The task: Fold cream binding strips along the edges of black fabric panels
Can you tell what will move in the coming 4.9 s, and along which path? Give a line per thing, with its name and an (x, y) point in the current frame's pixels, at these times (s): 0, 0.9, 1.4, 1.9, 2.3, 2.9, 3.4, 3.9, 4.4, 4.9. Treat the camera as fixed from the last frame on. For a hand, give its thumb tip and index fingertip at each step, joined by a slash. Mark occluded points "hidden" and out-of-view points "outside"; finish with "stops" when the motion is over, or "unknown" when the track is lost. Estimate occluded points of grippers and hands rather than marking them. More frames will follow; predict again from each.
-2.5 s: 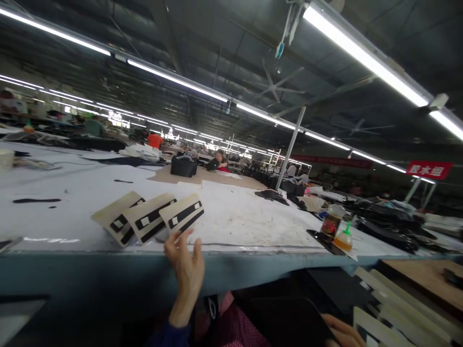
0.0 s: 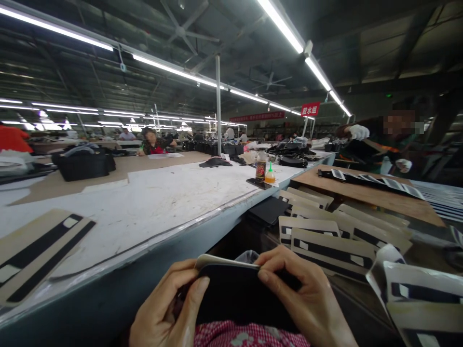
black fabric panel: (239, 297) (225, 302) (217, 304) (220, 300) (225, 295) (234, 291) (232, 292) (231, 298) (238, 291) (240, 281)
cream backing panel with black stripes: (226, 261) (225, 265) (218, 267) (220, 263) (225, 262) (232, 260) (231, 260) (232, 264) (237, 255) (242, 244)
left hand: (198, 274)/(203, 282) (191, 276)/(198, 292) (189, 272)/(195, 291) (188, 269)/(192, 290) (190, 269)/(194, 285) (201, 263)/(203, 281) (201, 265)/(195, 278) (203, 268)/(209, 259) (200, 268)/(199, 264) (205, 268)/(207, 253)
right hand: (259, 267)/(263, 286) (257, 277)/(262, 290) unknown

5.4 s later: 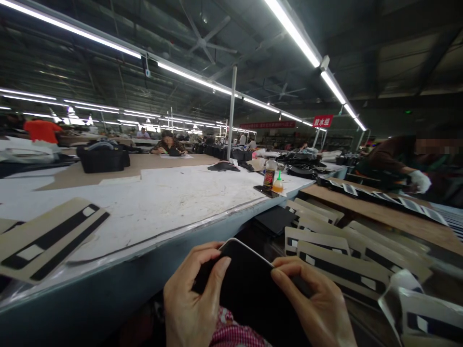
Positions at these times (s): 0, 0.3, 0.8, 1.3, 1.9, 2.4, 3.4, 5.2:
black fabric panel: (250, 288) (247, 294) (244, 298) (244, 297) (244, 296) (243, 304) (248, 307) (256, 319)
cream backing panel with black stripes: (252, 251) (248, 258) (246, 261) (246, 261) (247, 263) (249, 276) (245, 277) (244, 280)
left hand: (222, 257)/(223, 260) (219, 253)/(223, 264) (215, 257)/(218, 268) (215, 258)/(217, 272) (218, 259)/(216, 277) (228, 266)/(231, 272) (221, 275)/(226, 265) (213, 296)/(218, 279)
right hand: (273, 268)/(276, 285) (272, 274)/(275, 293) (273, 279)/(275, 298) (271, 277)/(275, 298) (271, 274)/(276, 295) (268, 279)/(274, 299) (269, 279)/(275, 298) (252, 280)/(270, 288)

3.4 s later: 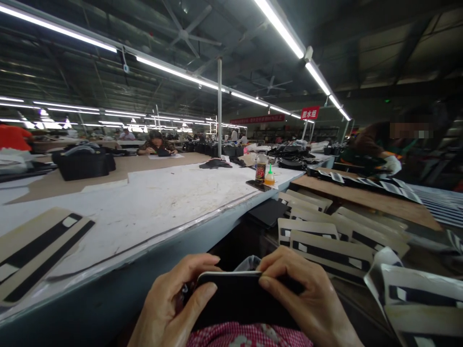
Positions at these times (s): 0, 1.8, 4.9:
black fabric panel: (239, 302) (246, 312) (275, 315)
cream backing panel with black stripes: (235, 273) (235, 275) (254, 284)
left hand: (210, 274)/(216, 262) (204, 295)/(208, 277) unknown
right hand: (259, 272)/(265, 290) (242, 275)/(259, 280) (270, 272)/(288, 280)

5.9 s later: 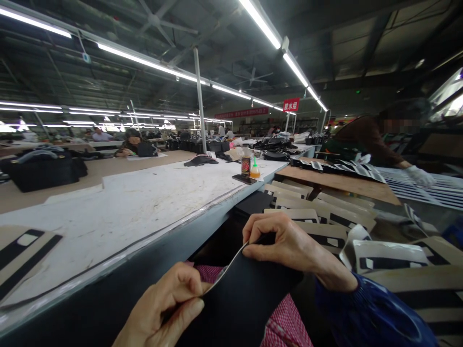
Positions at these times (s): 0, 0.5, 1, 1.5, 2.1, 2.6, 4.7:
black fabric panel: (242, 299) (240, 295) (234, 289) (232, 282) (245, 299) (247, 299) (248, 291)
cream backing panel with black stripes: (226, 269) (233, 262) (229, 255) (228, 250) (236, 256) (232, 254) (234, 246)
left hand: (200, 295)/(204, 295) (206, 299)/(225, 279) (203, 283)/(207, 265) (194, 282)/(209, 257) (222, 275)/(231, 256) (231, 259)/(234, 269) (221, 279)/(231, 254)
right hand: (241, 250)/(255, 257) (239, 252)/(258, 258) (250, 246)/(263, 256) (247, 244)/(261, 256) (237, 259)/(261, 268) (230, 261)/(237, 264) (243, 242)/(258, 249)

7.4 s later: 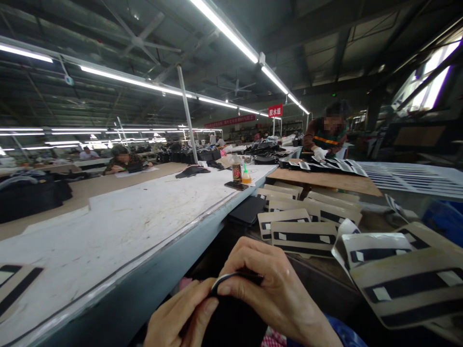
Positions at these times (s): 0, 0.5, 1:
black fabric panel: (237, 319) (238, 297) (221, 288)
cream backing panel with black stripes: (219, 280) (232, 267) (220, 256)
right hand: (212, 283)/(223, 291) (248, 245)/(255, 260) (278, 225)/(280, 235)

